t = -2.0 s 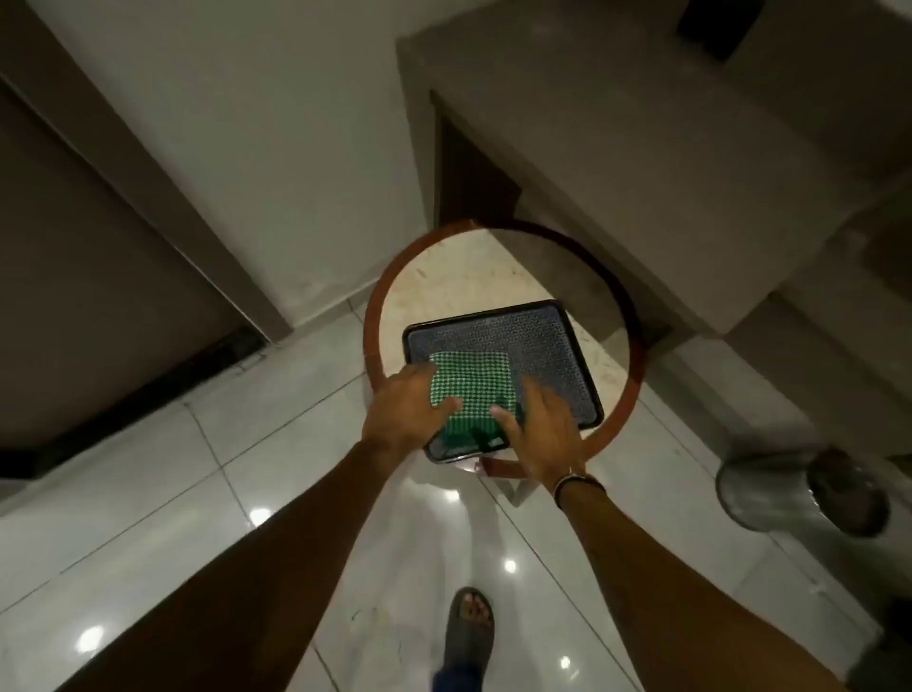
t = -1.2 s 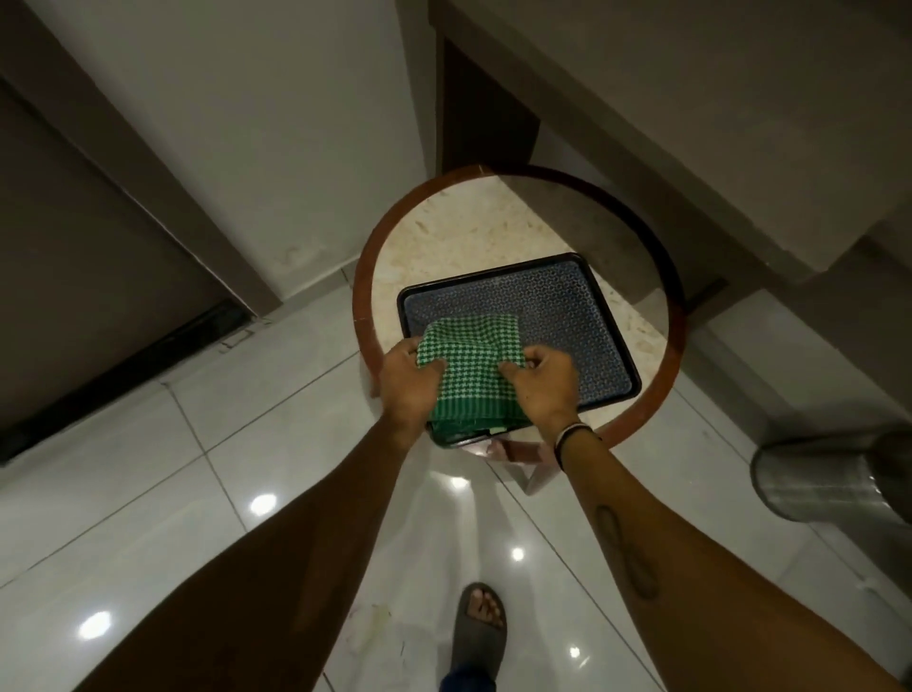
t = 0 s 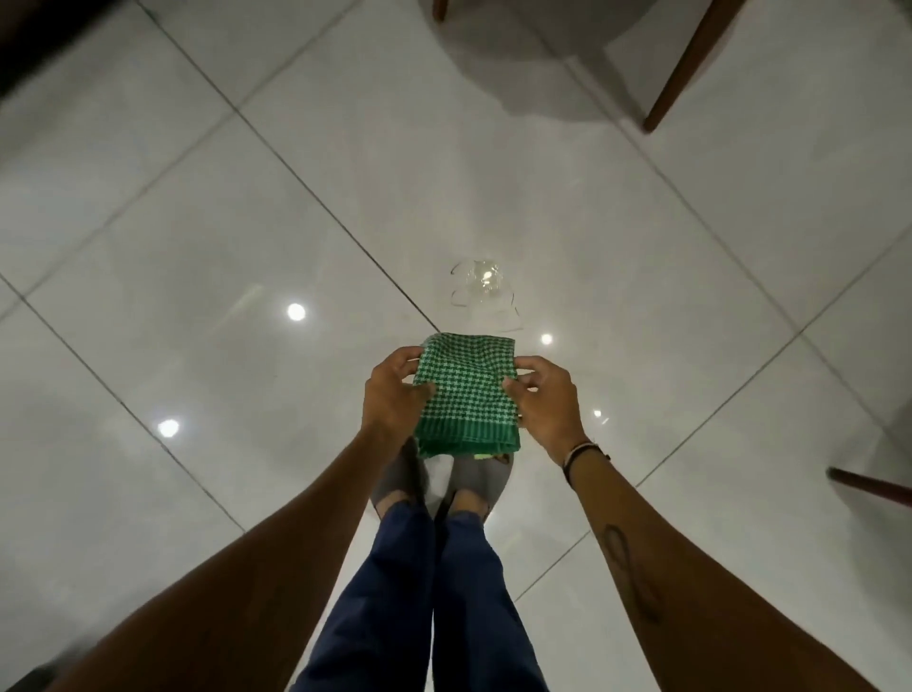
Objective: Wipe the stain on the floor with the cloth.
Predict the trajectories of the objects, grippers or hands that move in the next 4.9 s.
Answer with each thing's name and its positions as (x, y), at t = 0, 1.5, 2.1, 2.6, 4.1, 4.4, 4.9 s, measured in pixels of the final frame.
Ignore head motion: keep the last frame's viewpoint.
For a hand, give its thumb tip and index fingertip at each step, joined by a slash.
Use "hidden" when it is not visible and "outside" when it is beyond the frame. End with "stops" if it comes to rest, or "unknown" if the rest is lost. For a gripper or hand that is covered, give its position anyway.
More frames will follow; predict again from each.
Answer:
green checkered cloth: (469, 394) (456, 346) (411, 351) (484, 357) (504, 309) (469, 256) (469, 225)
left hand: (429, 388)/(428, 357) (385, 350)/(366, 315) (370, 341)/(348, 310) (411, 344)/(389, 305) (423, 320)/(403, 287) stops
right hand: (504, 381)/(508, 367) (433, 349)/(441, 312) (396, 368)/(392, 330) (466, 364)/(480, 330) (488, 313)/(507, 281) (446, 259)/(470, 229) (448, 232)/(468, 200)

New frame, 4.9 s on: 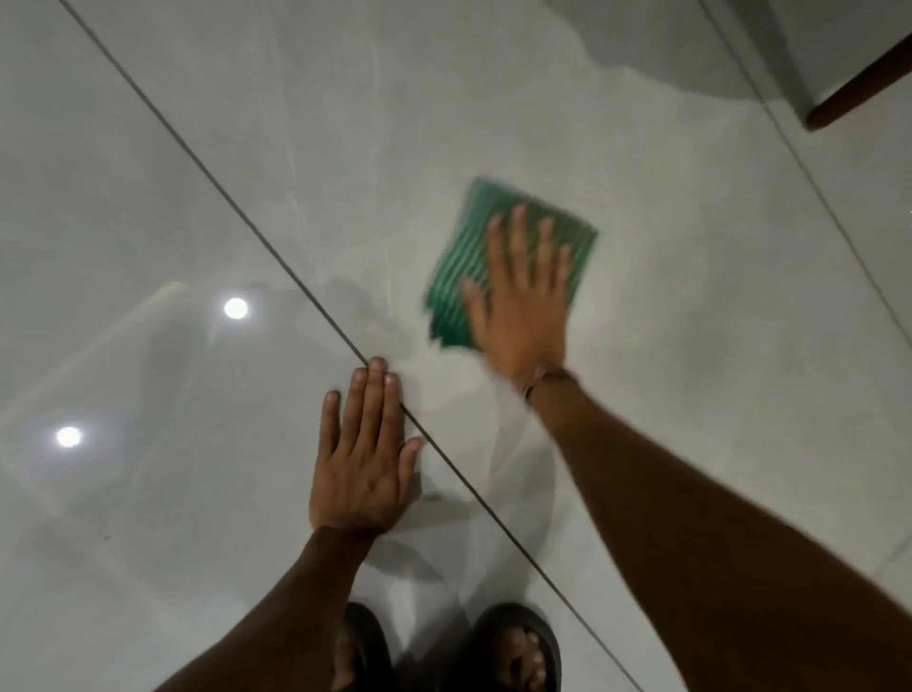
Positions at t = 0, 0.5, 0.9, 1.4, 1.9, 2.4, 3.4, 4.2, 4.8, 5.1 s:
green checkered cloth: (509, 267) (552, 282) (629, 395) (574, 454) (508, 511) (431, 385) (598, 347) (566, 341) (515, 443) (663, 513)
left hand: (411, 432)/(381, 374) (413, 435)/(383, 375) (418, 461)/(378, 390) (401, 435)/(354, 364) (337, 463)/(278, 409) (327, 462)/(273, 406) (325, 465)/(275, 408) (424, 394)/(392, 330) (475, 437)/(477, 437) (533, 507)/(525, 462)
right hand: (469, 276)/(508, 220) (508, 286)/(547, 234) (590, 406)/(630, 359) (517, 478)/(545, 413) (467, 555)/(473, 481) (378, 423)/(404, 350) (543, 363)/(580, 311) (516, 366)/(547, 312) (539, 444)/(546, 433) (792, 523)/(764, 488)

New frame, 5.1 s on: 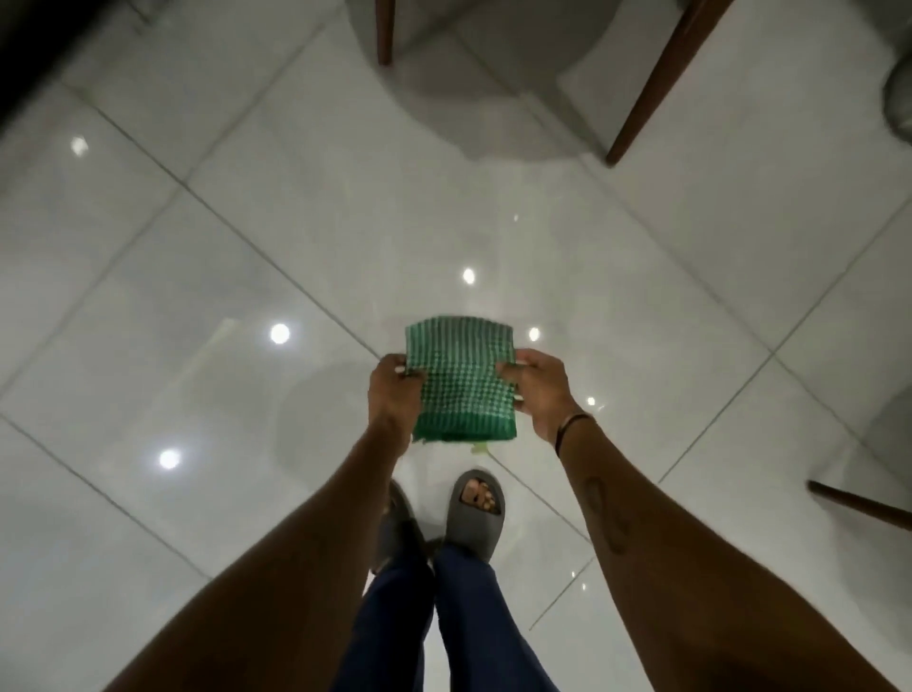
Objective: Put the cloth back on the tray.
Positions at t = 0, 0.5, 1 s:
green checkered cloth: (462, 380) outside outside
left hand: (414, 381)/(416, 371) outside outside
right hand: (497, 374)/(493, 366) outside outside

